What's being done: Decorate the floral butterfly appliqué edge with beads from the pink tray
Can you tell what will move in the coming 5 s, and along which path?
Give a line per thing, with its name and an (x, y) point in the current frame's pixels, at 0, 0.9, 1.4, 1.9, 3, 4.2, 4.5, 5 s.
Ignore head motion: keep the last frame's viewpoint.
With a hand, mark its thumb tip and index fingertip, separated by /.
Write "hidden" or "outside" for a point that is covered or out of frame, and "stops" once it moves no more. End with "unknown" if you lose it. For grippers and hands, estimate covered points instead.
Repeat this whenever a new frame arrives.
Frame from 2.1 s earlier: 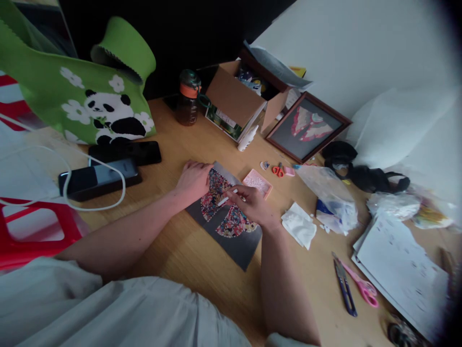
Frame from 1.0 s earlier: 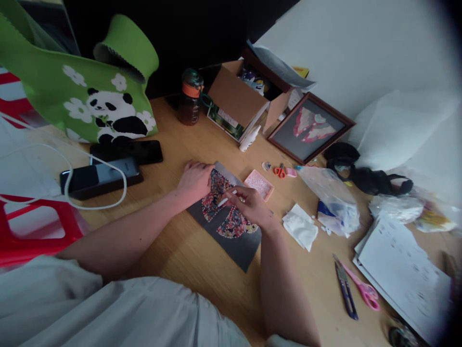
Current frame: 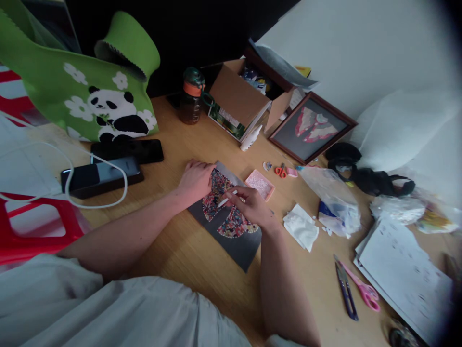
white bead picker pen: (227, 200) (227, 199) (229, 195) (227, 198) (227, 198) (279, 188) (276, 188) (274, 188)
right hand: (224, 193)/(225, 204) (225, 193)/(226, 205) (227, 189)/(227, 198) (225, 191)/(225, 201) (224, 191)/(226, 203) (283, 177)/(276, 187) (279, 181)/(274, 192) (276, 182)/(272, 193)

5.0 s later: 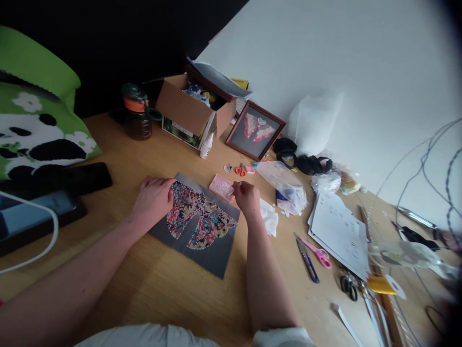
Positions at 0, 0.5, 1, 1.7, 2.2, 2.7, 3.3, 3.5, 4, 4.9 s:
white bead picker pen: (235, 189) (234, 189) (214, 193) (188, 210) (187, 212) (186, 212) (239, 188) (237, 189) stops
right hand: (235, 183)/(234, 194) (235, 182)/(233, 192) (216, 182)/(215, 191) (182, 204)/(190, 217) (183, 204)/(190, 217) (182, 204)/(189, 217) (240, 178)/(237, 188) (239, 180)/(236, 191) stops

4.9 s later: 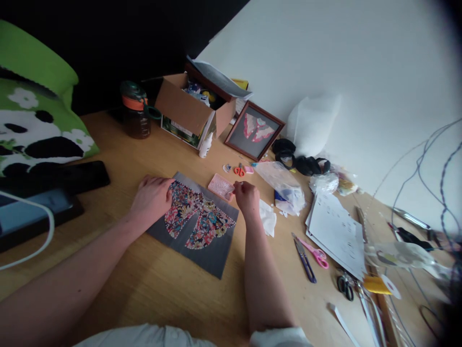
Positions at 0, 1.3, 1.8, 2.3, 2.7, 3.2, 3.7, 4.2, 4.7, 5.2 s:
white bead picker pen: (234, 189) (184, 213) (183, 213) (181, 216) (182, 214) (183, 214) (183, 214) (187, 209) (208, 194) (233, 190)
right hand: (237, 183)/(233, 192) (178, 206)/(187, 219) (177, 206)/(186, 219) (173, 210)/(183, 221) (176, 207)/(184, 219) (178, 206)/(186, 219) (177, 208)/(186, 220) (182, 203)/(188, 215) (210, 186)/(210, 194) (236, 185)/(233, 193)

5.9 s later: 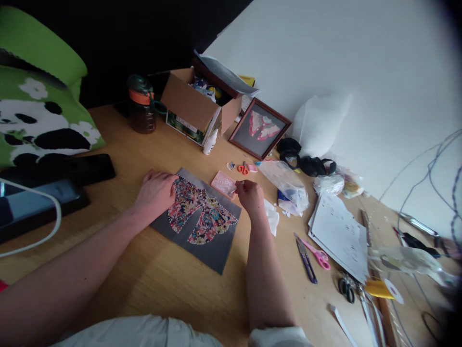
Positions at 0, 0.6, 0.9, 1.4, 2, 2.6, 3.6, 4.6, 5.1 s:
white bead picker pen: (237, 188) (236, 187) (236, 188) (235, 186) (192, 204) (184, 211) (183, 213) (190, 206) (242, 187)
right hand: (238, 182)/(235, 192) (237, 182)/(235, 191) (237, 182)/(234, 191) (238, 181)/(235, 190) (189, 197)/(192, 207) (179, 206)/(180, 215) (178, 208)/(182, 218) (187, 200)/(191, 209) (244, 179)/(243, 190)

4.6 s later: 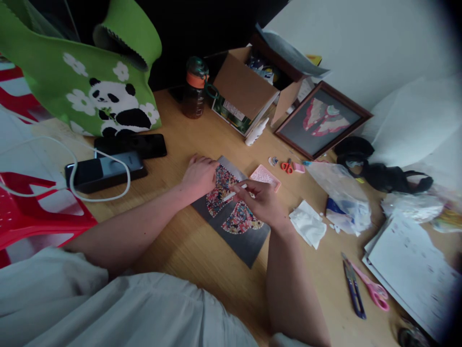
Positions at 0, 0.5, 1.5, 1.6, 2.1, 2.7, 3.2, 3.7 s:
white bead picker pen: (233, 194) (290, 186) (283, 186) (283, 186) (287, 185) (242, 191) (227, 197) (225, 198)
right hand: (232, 187)/(233, 198) (295, 177)/(290, 189) (289, 181)/(282, 191) (289, 181)/(282, 191) (292, 180)/(286, 190) (242, 183)/(241, 192) (223, 190)/(226, 204) (222, 191)/(223, 204)

